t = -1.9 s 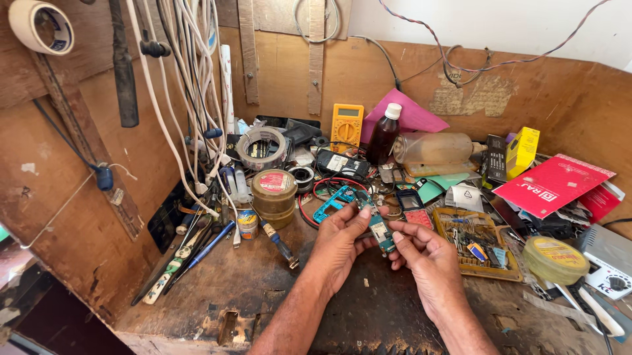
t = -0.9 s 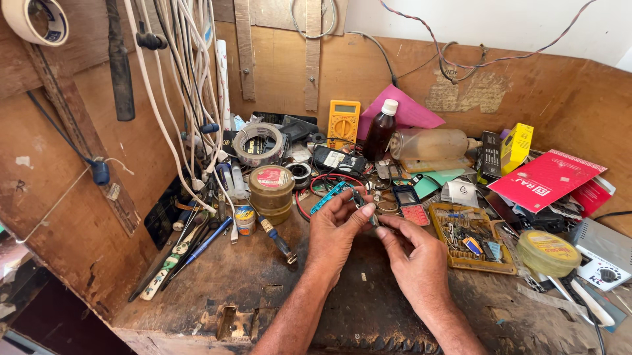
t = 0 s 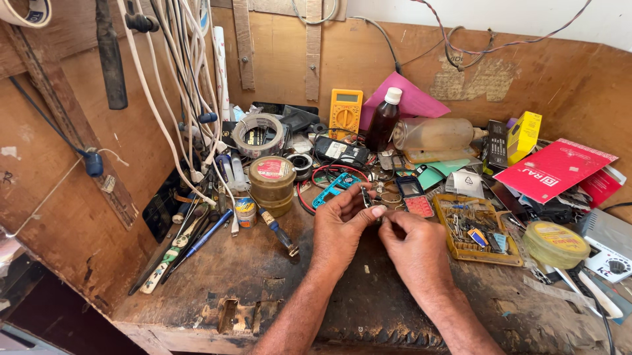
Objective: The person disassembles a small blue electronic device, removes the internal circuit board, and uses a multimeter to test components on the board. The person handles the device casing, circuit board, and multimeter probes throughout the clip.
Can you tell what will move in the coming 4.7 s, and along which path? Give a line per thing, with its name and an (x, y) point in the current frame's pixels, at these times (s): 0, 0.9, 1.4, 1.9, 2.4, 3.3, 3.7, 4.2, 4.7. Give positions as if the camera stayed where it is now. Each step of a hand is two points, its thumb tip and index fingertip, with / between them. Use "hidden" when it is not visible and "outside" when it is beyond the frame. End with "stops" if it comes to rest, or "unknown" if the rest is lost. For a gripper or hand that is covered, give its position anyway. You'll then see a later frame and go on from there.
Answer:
green circuit board: (369, 203) (366, 212) (359, 216) (367, 207) (368, 215) (365, 206) (367, 206) stops
small white and blue blade tool: hidden hidden (417, 215) (416, 214) (436, 228) (397, 212) stops
left hand: (379, 210)/(371, 186) (347, 183)/(362, 189) (362, 197)/(361, 188) (369, 199)/(367, 181) (368, 211)/(368, 188) (365, 209)/(363, 188) stops
right hand: (382, 222)/(385, 214) (414, 229)/(430, 215) (420, 230)/(428, 216) (424, 225)/(430, 213) (454, 234)/(448, 227) (390, 206)/(394, 201) (384, 211)/(389, 199) (385, 215)/(385, 203) (391, 216)/(390, 204)

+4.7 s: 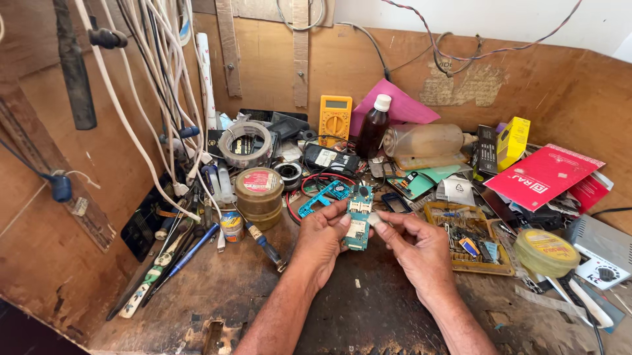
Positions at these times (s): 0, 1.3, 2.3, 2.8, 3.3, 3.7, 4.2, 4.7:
green circuit board: (358, 218) (344, 221) (356, 237) (356, 237) (357, 236) (353, 243) (353, 243) (364, 227)
small white and blue blade tool: (381, 225) (392, 233) hidden hidden hidden (406, 266) (396, 232) hidden
left hand: (351, 217)/(357, 201) (333, 196)/(331, 184) (202, 237)/(206, 222) (163, 251)/(163, 236) (147, 247)/(146, 236) (213, 347)/(212, 334) (395, 276)/(396, 253) (328, 212)/(330, 203)
right hand: (379, 228)/(378, 214) (378, 228)/(394, 204) (358, 245)/(379, 212) (358, 243)/(378, 220) (362, 245)/(380, 224) (375, 238)/(381, 239) (413, 223)/(403, 228) (358, 243)/(389, 225)

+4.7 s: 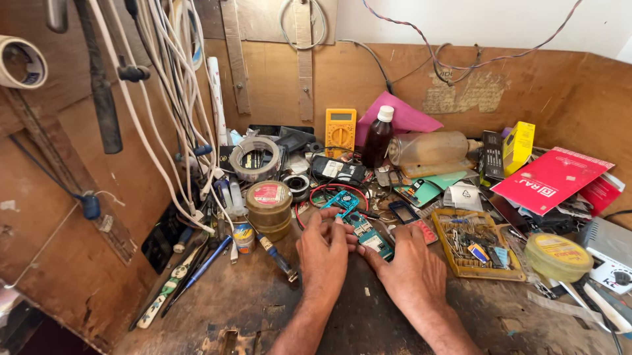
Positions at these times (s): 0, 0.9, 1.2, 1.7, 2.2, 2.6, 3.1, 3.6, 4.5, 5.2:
green circuit board: (369, 236) (371, 222) (368, 223) (366, 218) (364, 218) (364, 218) (364, 218) (363, 219) (363, 218) (353, 218)
left hand: (335, 222)/(336, 213) (359, 207)/(361, 198) (359, 213)/(353, 200) (358, 213)/(352, 197) (361, 215)/(355, 198) (362, 217)/(356, 199) (362, 217)/(355, 200) (362, 217)/(356, 200) (345, 205)/(347, 196) (344, 206)/(343, 194)
right hand: (365, 251)/(395, 232) (400, 225)/(399, 227) (401, 229)/(405, 225) (389, 230)/(392, 225) (384, 234)/(388, 233) (382, 235)/(387, 235) (380, 236)/(387, 236) (381, 237)/(386, 240) (393, 226)/(398, 233) (376, 238)/(386, 242)

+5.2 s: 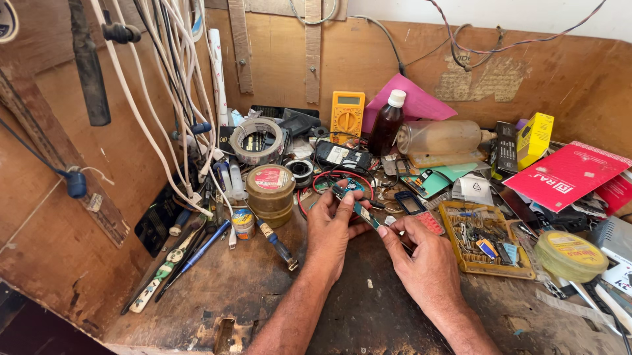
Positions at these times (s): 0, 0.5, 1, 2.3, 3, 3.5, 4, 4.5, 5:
green circuit board: (359, 208) (362, 210) (363, 209) (364, 215) (370, 214) (369, 211) (370, 217) (370, 235) (370, 238)
small white and blue blade tool: (395, 232) (396, 231) (396, 229) (400, 240) (409, 240) (403, 229) (414, 234) (412, 222) (396, 217)
left hand: (350, 194)/(349, 182) (354, 195)/(352, 186) (350, 195)/(352, 187) (349, 200)/(354, 188) (352, 204)/(351, 184) (355, 205)/(349, 190) (367, 218)/(351, 193) (363, 249)/(349, 221) (371, 259)/(355, 228)
right hand: (382, 230)/(393, 235) (382, 230)/(394, 232) (387, 231)/(398, 229) (374, 238)/(398, 228) (388, 235)/(407, 218) (408, 224)/(421, 215) (407, 234)/(427, 214) (408, 228)/(422, 221) (410, 229)/(419, 203)

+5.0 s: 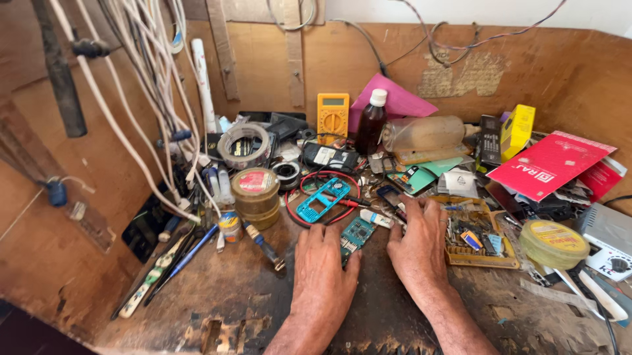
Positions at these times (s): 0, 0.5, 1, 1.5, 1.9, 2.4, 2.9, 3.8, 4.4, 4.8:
green circuit board: (355, 236) (351, 239) (354, 240) (353, 240) (358, 242) (365, 246) (365, 246) (357, 242) (354, 248) (354, 248)
left hand: (355, 256)/(339, 227) (364, 260)/(338, 221) (369, 260)/(341, 218) (373, 264)/(340, 219) (368, 268)/(346, 219) (337, 223)/(330, 198) (348, 238)/(343, 209) (359, 268)/(338, 235) (332, 214)/(327, 194) (315, 205)/(319, 200)
right hand: (395, 225)/(402, 199) (388, 218)/(399, 210) (387, 221)/(395, 207) (386, 225)/(393, 211) (390, 224)/(395, 211) (396, 223)/(398, 212) (399, 219)/(399, 212) (396, 219)/(398, 213) (389, 221)/(393, 213) (370, 223)/(375, 212)

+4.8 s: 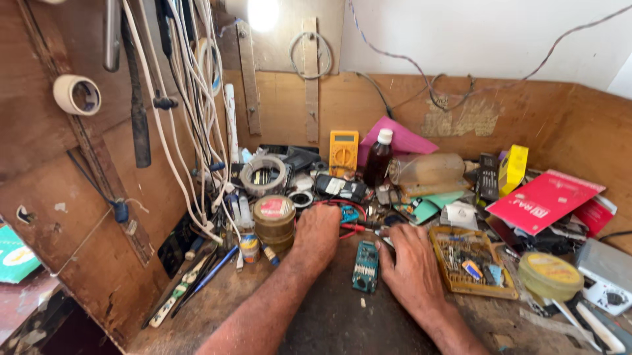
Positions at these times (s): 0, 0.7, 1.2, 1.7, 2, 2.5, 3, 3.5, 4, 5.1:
blue phone casing: (346, 214) (334, 200) (334, 227) (328, 229) (327, 220) (325, 223) stops
red multimeter probe: (355, 228) (347, 229) (348, 224) (350, 207) (362, 188) (395, 199) (392, 192) (388, 188) (389, 190) (326, 225)
black multimeter probe: (371, 226) (350, 221) (349, 220) (339, 212) (378, 187) (409, 207) (404, 201) (401, 201) (402, 201) (407, 227)
left hand: (329, 225)/(333, 221) (330, 218)/(321, 207) (332, 251)/(323, 243) (318, 258)/(315, 247) (321, 246)/(320, 238) (332, 207)/(334, 201) (348, 161)/(349, 159) (349, 159)/(349, 156) (351, 152)/(345, 155) (338, 233)/(340, 240)
right hand: (380, 243)/(385, 233) (353, 233)/(357, 218) (350, 234)/(360, 223) (356, 224)/(358, 219) (379, 202)/(379, 201) (405, 219)/(404, 217) (402, 215)/(403, 210) (401, 214)/(402, 206) (401, 212)/(400, 208) (397, 231)/(395, 231)

